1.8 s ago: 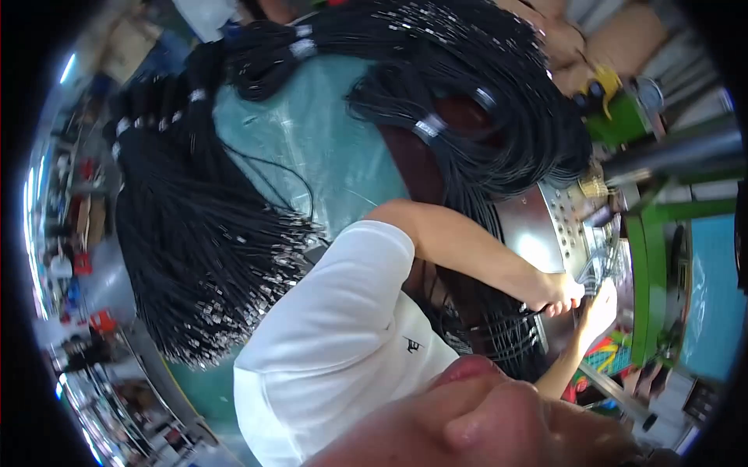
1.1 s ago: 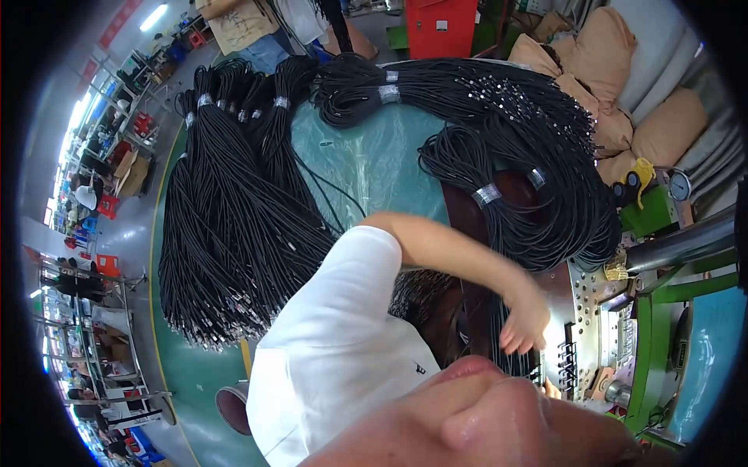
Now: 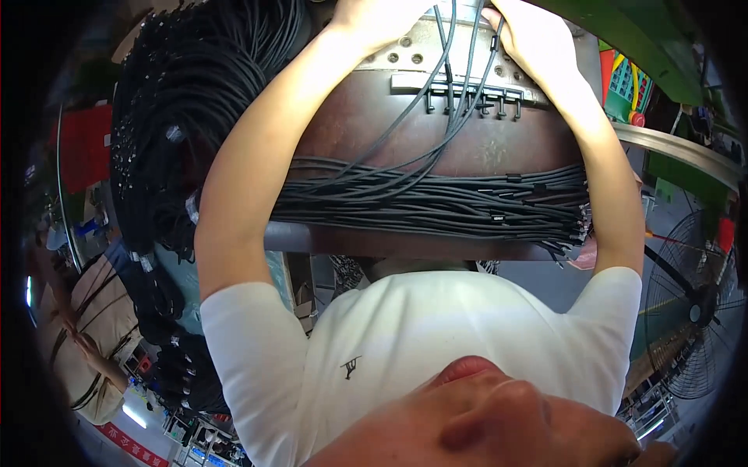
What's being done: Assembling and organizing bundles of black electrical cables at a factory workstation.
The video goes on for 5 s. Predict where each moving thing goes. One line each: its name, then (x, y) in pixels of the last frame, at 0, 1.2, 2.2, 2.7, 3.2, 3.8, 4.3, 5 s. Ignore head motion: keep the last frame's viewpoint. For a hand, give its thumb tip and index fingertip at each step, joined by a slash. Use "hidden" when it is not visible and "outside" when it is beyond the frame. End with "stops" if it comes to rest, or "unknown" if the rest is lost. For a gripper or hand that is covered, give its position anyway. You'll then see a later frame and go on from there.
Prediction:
small bunch of black cables: (453, 70) (490, 61) (485, 40) (486, 44) (484, 43) (486, 42) (486, 38) hidden
left hand: outside (466, 9)/outside outside (464, 4)/outside outside (467, 1)/outside outside outside
right hand: (498, 6)/(499, 7) (515, 15)/outside (507, 4)/outside (510, 9)/outside (507, 4)/outside (508, 4)/outside (513, 3)/outside (488, 10)/outside

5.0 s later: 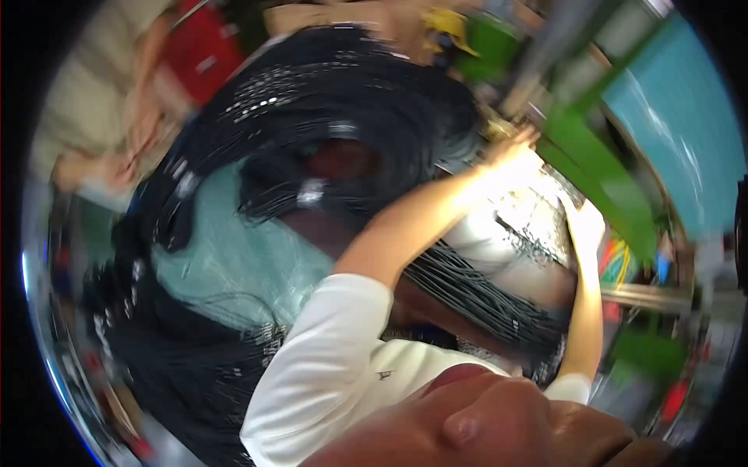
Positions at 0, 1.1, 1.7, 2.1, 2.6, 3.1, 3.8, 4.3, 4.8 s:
slotted metal mold bar: (532, 237) (532, 237) (532, 237) (532, 237) (532, 237) (521, 231) (549, 268) stops
small bunch of black cables: hidden (524, 225) (503, 241) stops
small bunch of black cables: hidden hidden hidden hidden hidden hidden hidden (573, 337) (532, 308)
left hand: (530, 171)/(535, 150) (542, 181)/(538, 157) (379, 320)/(380, 310) (373, 280)/(374, 271) (383, 275)/(384, 270) (511, 370)/(540, 331) (469, 253)/(470, 244) (574, 337)/(559, 342) (522, 309)/(522, 310)
right hand: (561, 199)/(583, 198) (569, 205)/(578, 201) (543, 382)/(556, 375) (500, 373)/(505, 364) (512, 368)/(517, 360) (522, 257)/(545, 234) (583, 360)/(603, 362) (523, 357)/(532, 347) (535, 292)/(513, 287)

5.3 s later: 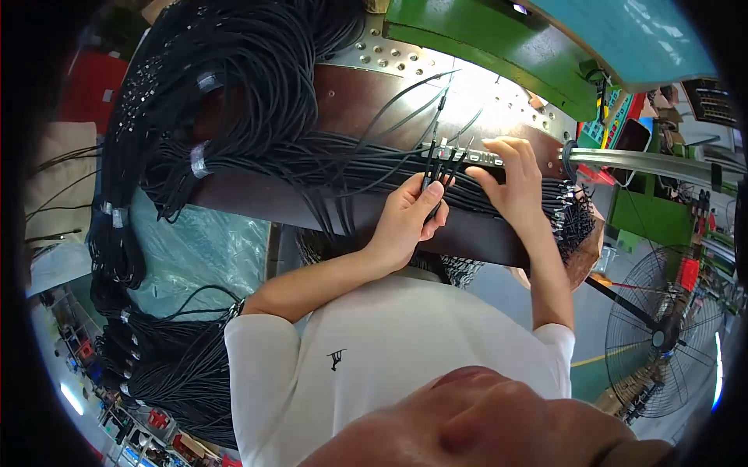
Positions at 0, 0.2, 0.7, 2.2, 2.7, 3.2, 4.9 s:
slotted metal mold bar: (470, 155) (470, 153) (466, 155) (483, 157) (472, 152) (493, 158) hidden
small bunch of black cables: (421, 111) (421, 111) (421, 111) (421, 111) (440, 115) (439, 122) hidden
small bunch of black cables: (435, 183) (434, 186) (442, 191) (499, 216) (482, 212) (489, 211) (472, 80)
left hand: (437, 180)/(451, 187) (436, 179)/(452, 186) (438, 178)/(455, 193) (506, 206)/(510, 236) (411, 55)/(443, 55) (477, 84)/(485, 99) (501, 49)/(516, 56)
right hand: (473, 168)/(487, 146) (477, 153)/(478, 141) (481, 159)/(478, 146) (503, 172)/(508, 159) (513, 164)/(511, 159) (550, 122)/(543, 114) (510, 28)/(510, 25)

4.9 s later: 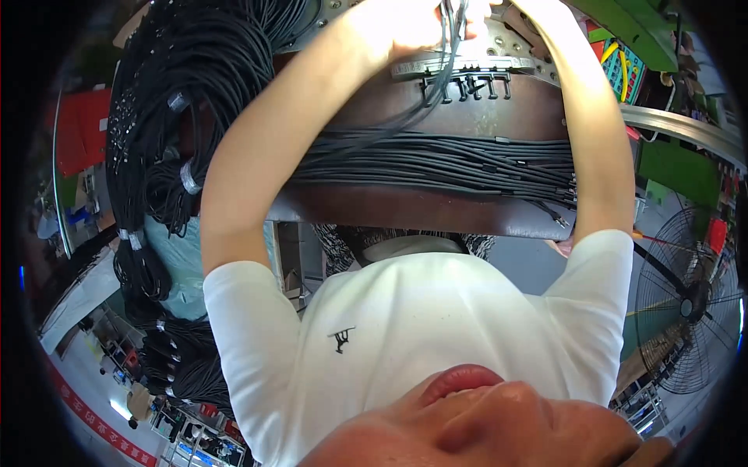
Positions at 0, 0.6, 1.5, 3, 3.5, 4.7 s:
slotted metal mold bar: (462, 68) (462, 68) (462, 68) (451, 60) hidden (474, 99)
black plastic molding runner: (465, 85) (465, 85) (465, 85) (431, 66) hidden hidden
small bunch of black cables: (450, 35) (452, 46) (423, 88) stops
left hand: outside outside (321, 215)/(316, 209) (506, 203)/(510, 140) (380, 142)/(372, 107) (531, 204)/(527, 203)
right hand: outside outside/(493, 1) (534, 226)/(541, 215) (485, 66)/(493, 65) (555, 205)/(581, 183) (493, 95)/(492, 82)

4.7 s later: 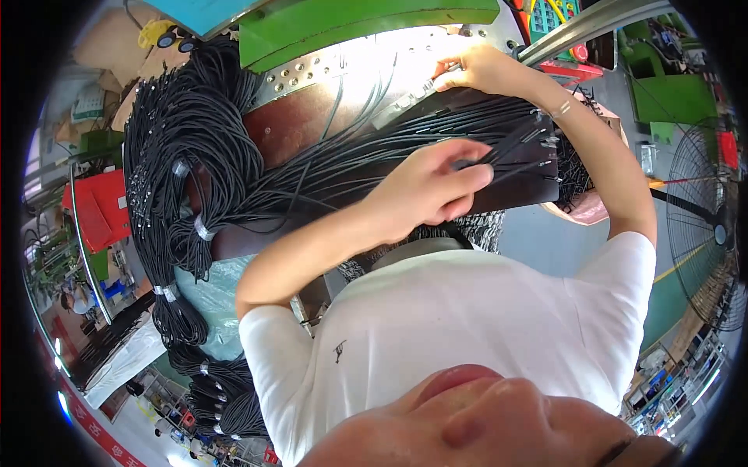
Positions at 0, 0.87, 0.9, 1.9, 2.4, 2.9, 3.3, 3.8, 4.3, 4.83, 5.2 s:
slotted metal mold bar: (418, 96) (404, 117) (404, 117) (397, 130) (391, 128) (379, 132) (394, 126) (397, 124) (396, 120) (391, 128) (391, 128)
small bunch of black cables: (360, 105) (360, 105) (360, 105) (360, 105) (360, 105) (360, 105) (360, 105) (360, 105) (360, 105) (384, 56) (386, 77)
small bunch of black cables: (485, 161) (395, 175) (392, 176) (377, 183) (386, 190) (391, 183) (414, 174) (438, 175) (432, 173) stops
left hand: (488, 169)/(493, 172) (408, 192)/(423, 187) (407, 192)/(422, 185) (381, 184)/(405, 186) (381, 185)/(404, 180) (405, 187)/(435, 202) (405, 188)/(439, 201) (380, 144)/(381, 118) (398, 136)/(402, 123) (379, 12)/(380, 2) (384, 69)/(402, 85)
right hand: (437, 86)/(435, 75) (404, 128)/(400, 142) (400, 134)/(392, 149) (404, 130)/(396, 124) (420, 119)/(411, 110) (421, 119)/(409, 109) (447, 116)/(433, 108) (458, 113)/(452, 107) (432, 122)/(432, 111) outside (388, 22)/(388, 14)

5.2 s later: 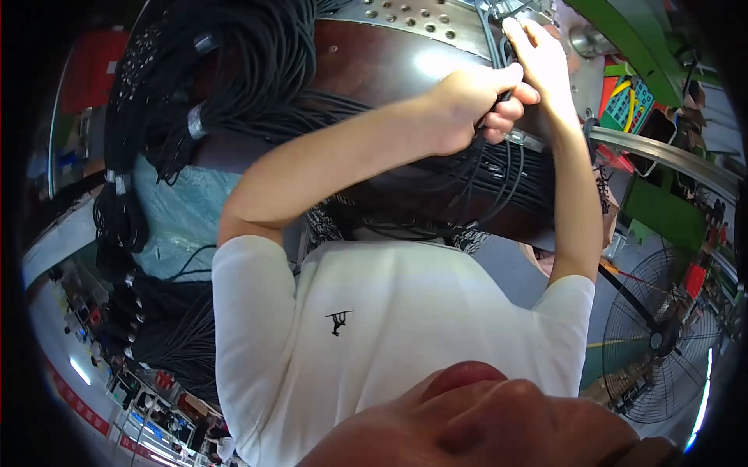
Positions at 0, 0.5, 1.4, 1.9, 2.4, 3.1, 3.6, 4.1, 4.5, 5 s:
slotted metal mold bar: hidden (484, 69) (484, 69) (484, 69) (484, 69) (484, 69) (484, 69) (472, 65) (525, 107) (525, 107)
slotted metal mold bar: (497, 132) (475, 118) hidden hidden hidden hidden hidden hidden hidden hidden
black plastic molding runner: hidden (484, 77) (484, 77) (484, 77) (484, 77) (484, 77) (484, 77) (475, 72) (567, 110) hidden
small bunch of black cables: (491, 187) (470, 173) (491, 62) (487, 67) stops
left hand: (504, 69)/(511, 93) (191, 39)/(213, 58) outside outside (430, 53)/(446, 15) (325, 176)/(323, 168) (329, 170)/(328, 164) (476, 195)/(489, 126) (415, 125)/(421, 106) (444, 133)/(443, 113)
right hand: (510, 27)/(510, 20) (491, 120)/(496, 98) (546, 10)/(544, 3) (535, 16)/(551, 12) (568, 76)/(581, 52) (511, 234)/(513, 226) (522, 229)/(530, 223) (483, 88)/(508, 57) (573, 132)/(579, 135) (578, 187)/(581, 181)

